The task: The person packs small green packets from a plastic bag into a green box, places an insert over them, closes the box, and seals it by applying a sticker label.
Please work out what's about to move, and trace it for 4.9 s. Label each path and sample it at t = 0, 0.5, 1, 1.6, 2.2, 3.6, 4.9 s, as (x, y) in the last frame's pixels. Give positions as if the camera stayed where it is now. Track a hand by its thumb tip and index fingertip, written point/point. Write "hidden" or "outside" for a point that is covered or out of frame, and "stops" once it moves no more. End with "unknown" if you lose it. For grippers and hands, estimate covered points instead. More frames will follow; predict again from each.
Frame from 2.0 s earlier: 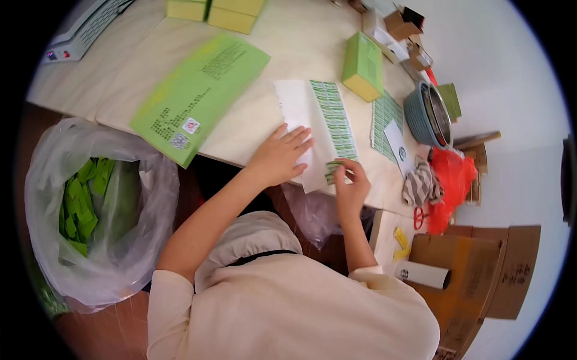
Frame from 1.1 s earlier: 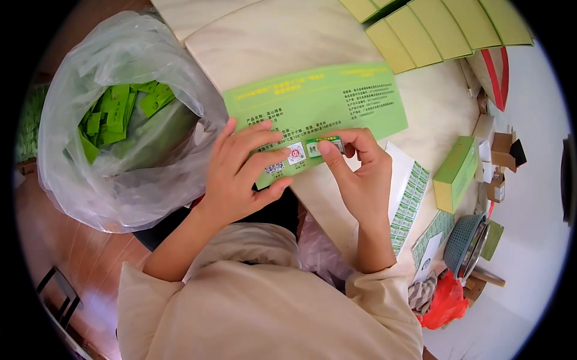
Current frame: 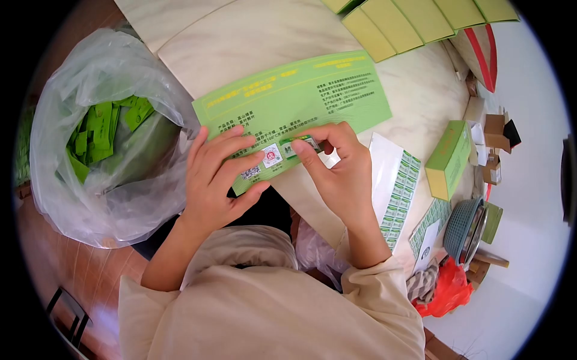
green box with printed back: (292, 111) (293, 108) (296, 103) (307, 114) hidden hidden hidden
green box with hinged logo lid: (448, 158) (448, 158) (448, 158) (448, 158) hidden (451, 157) (276, 113)
left hand: (265, 181)/(258, 158) (265, 186)/(283, 154) (322, 192)/(353, 140) (225, 114)/(233, 95) (312, 206)/(332, 176) (308, 163)/(317, 145) (180, 84)/(189, 66)
right hand: (299, 146)/(305, 139) (298, 148)/(306, 140) (392, 135)/(374, 140) (288, 177)/(309, 149) (527, 311)/(555, 255) (444, 150)/(462, 165) (364, 163)/(372, 144)

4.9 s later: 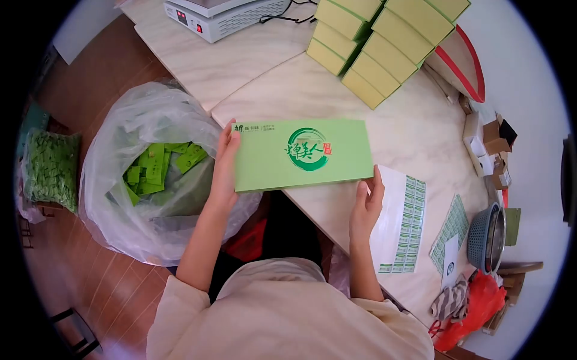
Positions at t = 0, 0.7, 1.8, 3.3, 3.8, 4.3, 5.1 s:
green box with hinged logo lid: (303, 154) (319, 166) (304, 134) stops
bunch of green packets: hidden hidden hidden (166, 215) (169, 219) (173, 218) (168, 230)
left hand: (238, 133)/(240, 123) (241, 138)/(239, 115) (189, 164)/(195, 158) (178, 215)/(166, 200) (181, 219)/(162, 201) (187, 218)/(166, 198) (154, 218)/(181, 219)
right hand: (368, 181)/(373, 168) (405, 170)/(407, 157) (285, 191)/(276, 187) (162, 214)/(153, 195) (169, 222)/(154, 209) (170, 210)/(164, 206) (164, 216)/(149, 206)

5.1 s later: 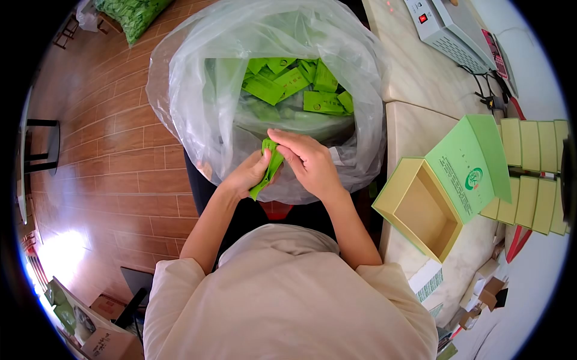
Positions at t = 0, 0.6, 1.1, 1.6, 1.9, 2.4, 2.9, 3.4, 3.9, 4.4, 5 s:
bunch of green packets: (268, 167) (256, 154) (252, 148) (251, 136) (259, 145) (273, 158) (280, 164) (244, 158) (255, 159) (242, 130) (265, 162)
small green packet: hidden hidden hidden hidden hidden hidden (278, 180) (321, 123) (307, 100) stops
left hand: (263, 143)/(281, 162) (267, 150)/(269, 125) (251, 131)/(260, 122) (262, 143)/(246, 108) (281, 148)/(257, 114) (289, 172)/(276, 126) (286, 177)/(295, 161) (250, 156)/(257, 145) (243, 140)/(267, 151) (225, 124)/(242, 116) (236, 132)/(251, 138)
right hand: (280, 153)/(274, 130) (269, 98)/(267, 86) (327, 107)/(324, 104) (288, 141)/(281, 142) (285, 153)/(290, 142) (293, 145)/(292, 136) (286, 163)/(285, 133) (336, 128)/(343, 124) (284, 144)/(280, 120) (274, 152)/(280, 149) (276, 162)/(288, 159)

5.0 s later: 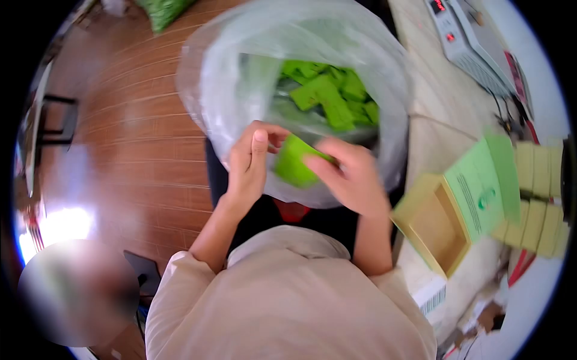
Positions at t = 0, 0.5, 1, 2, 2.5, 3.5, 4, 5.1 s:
bunch of green packets: (298, 162) (293, 159) (296, 168) (255, 150) (249, 153) (232, 167) (234, 150) (241, 178)
left hand: (272, 130)/(283, 138) (223, 121)/(251, 112) (292, 156)/(298, 150) (217, 119)/(244, 140) (213, 120)/(242, 148) (188, 142)/(227, 161) (210, 118)/(225, 138) (194, 173)/(236, 169)
right hand: (309, 163)/(321, 161) (313, 141)/(320, 139) (296, 144)/(302, 141) (285, 176)/(289, 168) (276, 166)/(287, 172) (266, 177)/(273, 187) (257, 175)/(270, 171) (270, 176)/(270, 178)

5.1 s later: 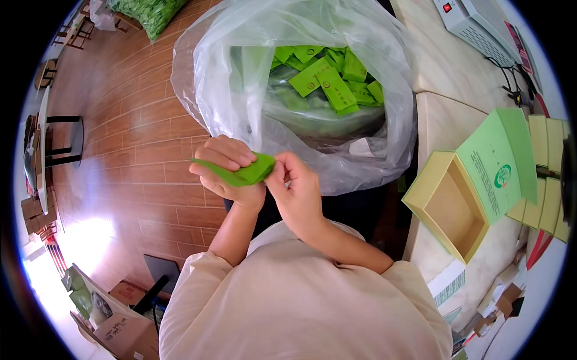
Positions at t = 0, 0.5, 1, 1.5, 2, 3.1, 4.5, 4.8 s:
bunch of green packets: (238, 173) (244, 154) (301, 144) (281, 142) (278, 137) (282, 138) (294, 133) (305, 133)
small green packet: (337, 91) (337, 91) (337, 91) (337, 91) (340, 96) (313, 146) hidden hidden
left hand: (187, 173)/(230, 164) (201, 136)/(231, 145) (285, 140)/(285, 137) (296, 132)/(285, 109) (293, 122)/(283, 113) (279, 116)/(290, 120) (310, 130)/(294, 109) (319, 133)/(299, 102)
right hand: (269, 168)/(269, 169) (271, 165)/(275, 162) (320, 146)/(317, 144) (300, 173)/(301, 158) (338, 104)/(341, 97) (328, 141)/(323, 132) (351, 138)/(332, 129) (346, 129)/(330, 135)

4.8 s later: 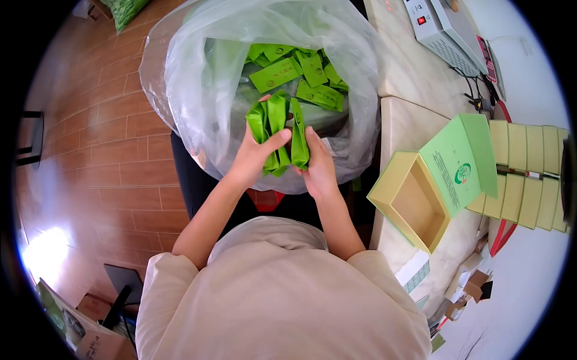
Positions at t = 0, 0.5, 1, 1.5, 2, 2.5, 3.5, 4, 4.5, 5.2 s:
bunch of green packets: (272, 132) (374, 168) (423, 195) (405, 199) (396, 194) (405, 193) stops
small green packet: (275, 75) (275, 75) (275, 75) (275, 75) (275, 75) (275, 75) (266, 138) (269, 133) (267, 146) (271, 156)
left hand: (290, 132)/(269, 100) (404, 185)/(399, 125) (449, 197)/(442, 162) (429, 192)/(425, 169) (424, 173)/(429, 142) (276, 138)/(272, 122) (258, 109)/(277, 116) (269, 111)/(287, 131) (267, 105)/(284, 125) (279, 124)/(286, 131)
right hand: (314, 128)/(298, 135) (406, 169)/(416, 143) (455, 191)/(451, 175) (434, 186)/(427, 176) (418, 185)/(435, 172) (297, 112)/(306, 98) (264, 115)/(269, 85) (282, 130)/(290, 94) (291, 142)/(292, 100) (301, 124)/(299, 115)

